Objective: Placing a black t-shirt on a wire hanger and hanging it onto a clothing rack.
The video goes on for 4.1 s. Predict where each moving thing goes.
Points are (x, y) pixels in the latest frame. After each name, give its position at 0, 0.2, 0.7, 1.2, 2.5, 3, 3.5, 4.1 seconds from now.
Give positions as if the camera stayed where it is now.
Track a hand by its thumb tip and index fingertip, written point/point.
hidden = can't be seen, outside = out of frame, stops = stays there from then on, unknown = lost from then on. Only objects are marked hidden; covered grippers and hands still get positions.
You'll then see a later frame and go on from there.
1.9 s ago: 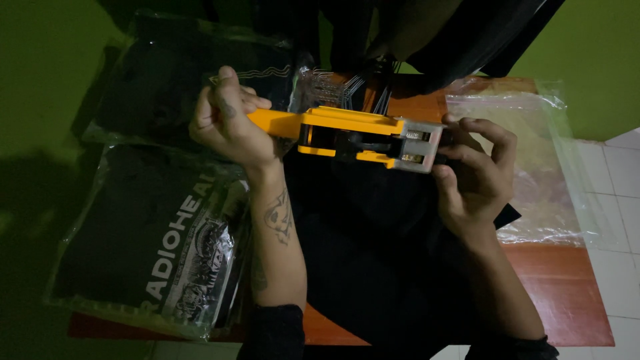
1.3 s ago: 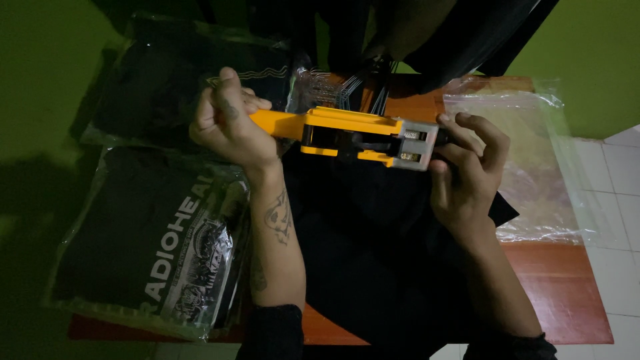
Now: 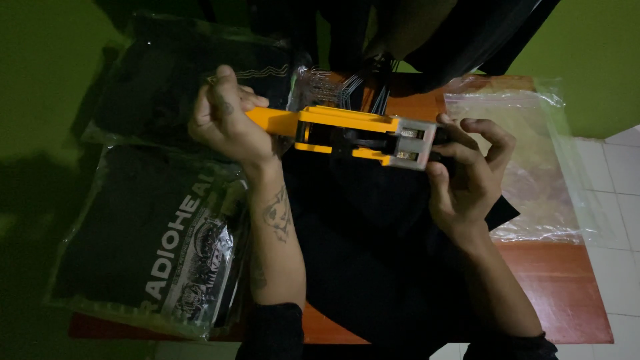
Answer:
right hand: (429, 158)/(435, 149) (435, 155)/(440, 150) (433, 154)/(437, 148) (445, 162)/(449, 145) (430, 152)/(436, 142) (438, 150)/(435, 147) (444, 150)/(442, 153) (442, 152)/(439, 146)

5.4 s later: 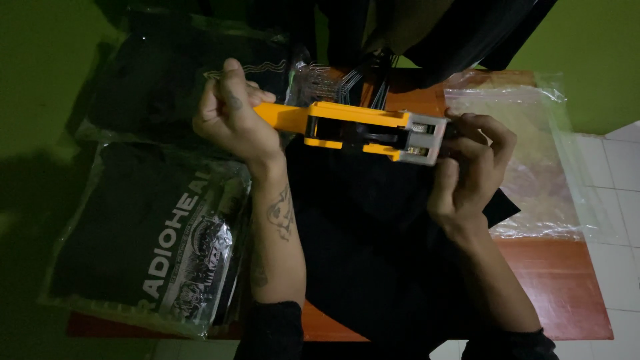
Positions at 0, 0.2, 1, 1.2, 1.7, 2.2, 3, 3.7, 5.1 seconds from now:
yellow price label gun: (353, 128) (352, 129) (350, 128) (347, 128) (347, 130) (347, 130) (348, 132) (346, 134) (377, 152)
left hand: (227, 71)/(252, 101) (230, 69)/(253, 102) (230, 70)/(252, 101) (225, 70)/(249, 101) (227, 69)/(251, 101) (227, 65)/(251, 100) (228, 70)/(253, 101) (229, 73)/(252, 105) (365, 184)/(357, 171)
right hand: (451, 156)/(450, 142) (441, 153)/(448, 143) (443, 146)/(446, 144) (435, 153)/(445, 139) (437, 156)/(444, 148) (436, 152)/(442, 151) (440, 159)/(448, 146) (434, 156)/(441, 147) (443, 158)/(476, 88)

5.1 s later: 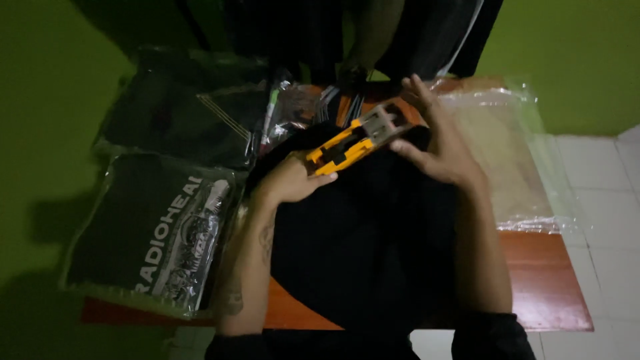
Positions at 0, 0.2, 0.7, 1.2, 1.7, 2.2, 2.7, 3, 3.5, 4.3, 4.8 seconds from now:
yellow price label gun: (345, 148) (328, 141) (313, 154) (318, 156) (322, 154) (295, 140) (321, 135) (331, 136) (296, 123) (366, 138) (477, 163)
left hand: (333, 176)/(330, 166) (325, 175)/(325, 165) (317, 183)/(321, 177) (325, 184)/(326, 179) (325, 180)/(316, 177) (278, 157)/(273, 129) (295, 131)/(258, 85) (294, 124)/(277, 95) (287, 117)/(268, 110) (319, 118)/(312, 115) (428, 191)/(427, 197)
right hand: (391, 146)/(410, 81) (392, 123)/(395, 105) (367, 136)/(366, 129) (364, 126)/(365, 119) (372, 131)/(359, 113) (371, 145)/(361, 105) (412, 122)/(404, 120) (415, 126)/(411, 126) (386, 120)/(420, 79) (452, 139)/(467, 100) (556, 146)/(544, 139)

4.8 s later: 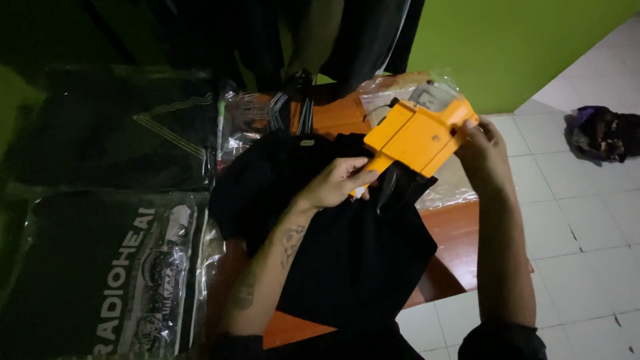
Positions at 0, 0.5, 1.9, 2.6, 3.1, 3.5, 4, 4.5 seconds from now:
yellow price label gun: (415, 140) (451, 195) (486, 238) (477, 228) stops
black t-shirt: (338, 235) (338, 235) (338, 235) (338, 235) (309, 227) (314, 227) (316, 234) (314, 236)
left hand: (375, 174)/(375, 180) (423, 209)/(412, 217) (420, 237)/(426, 225) (285, 140)/(282, 122) (286, 142)/(281, 145) (278, 137)/(267, 128) (281, 154)/(271, 146) (283, 152)/(278, 156)
right hand: (473, 121)/(463, 116) (472, 183)/(490, 162) (502, 217)/(506, 198) (353, 133)/(349, 115) (325, 162)/(316, 144) (315, 154)/(310, 147) (323, 191)/(324, 184) (325, 189)/(323, 182)

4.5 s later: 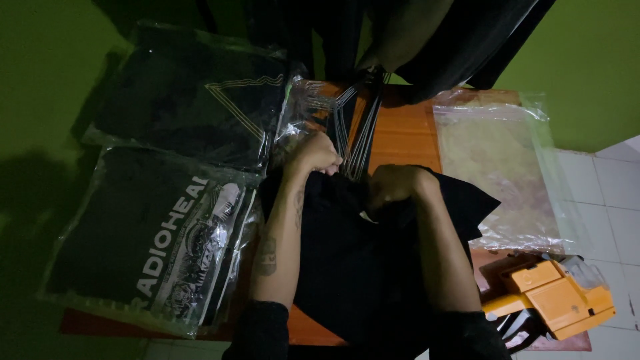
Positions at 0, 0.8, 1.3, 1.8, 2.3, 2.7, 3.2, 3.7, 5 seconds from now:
black t-shirt: (362, 262) (360, 258) (360, 258) (360, 258) (366, 253) (371, 252) (374, 240) (375, 231) (394, 244)
wire hanger: hidden hidden (356, 126) (345, 111) (347, 101) (355, 89) (360, 89) (390, 119) (358, 131)
left hand: (340, 160)/(334, 164) (353, 147)/(349, 150) (354, 145)/(349, 140) (306, 89)/(319, 89) (302, 93)/(316, 96) (302, 84)/(320, 71) (306, 81)/(325, 75) (349, 108)/(360, 117) (354, 135)/(352, 136)
right hand: (377, 209)/(376, 200) (362, 139)/(360, 137) (365, 148)/(365, 149) (379, 163)/(377, 164) (396, 179)/(390, 169) (441, 174)/(423, 174) (433, 168)/(413, 138) (431, 144)/(425, 119) (485, 142)/(479, 122)

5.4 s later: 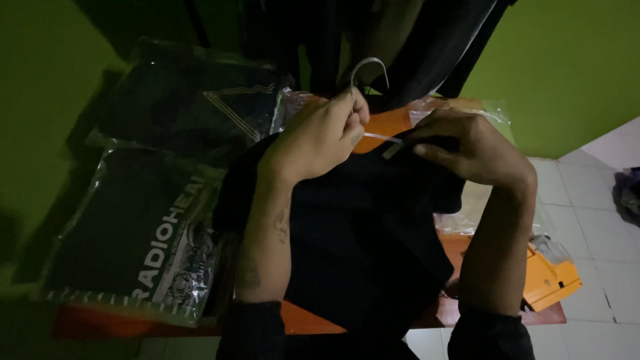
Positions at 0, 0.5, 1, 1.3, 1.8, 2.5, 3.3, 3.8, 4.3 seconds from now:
black t-shirt: (355, 225) (351, 228) (355, 221) (355, 232) (371, 214) (369, 214) (397, 140) (385, 89) (443, 148)
wire hanger: (355, 138) (324, 129) (317, 119) (347, 113) (399, 90) (371, 71) hidden hidden hidden
left hand: (354, 118)/(358, 118) (322, 108)/(331, 114) (318, 91)/(327, 98) (349, 81)/(359, 86) (332, 115)/(333, 102) (316, 96)/(310, 76) unknown
right hand: (428, 152)/(417, 136) (449, 175)/(437, 119) (479, 120)/(477, 128) (437, 138)/(428, 123) (478, 118)/(470, 112) (466, 138)/(462, 113) (583, 125)/(577, 131) (556, 112)/(541, 119) outside/(636, 45)

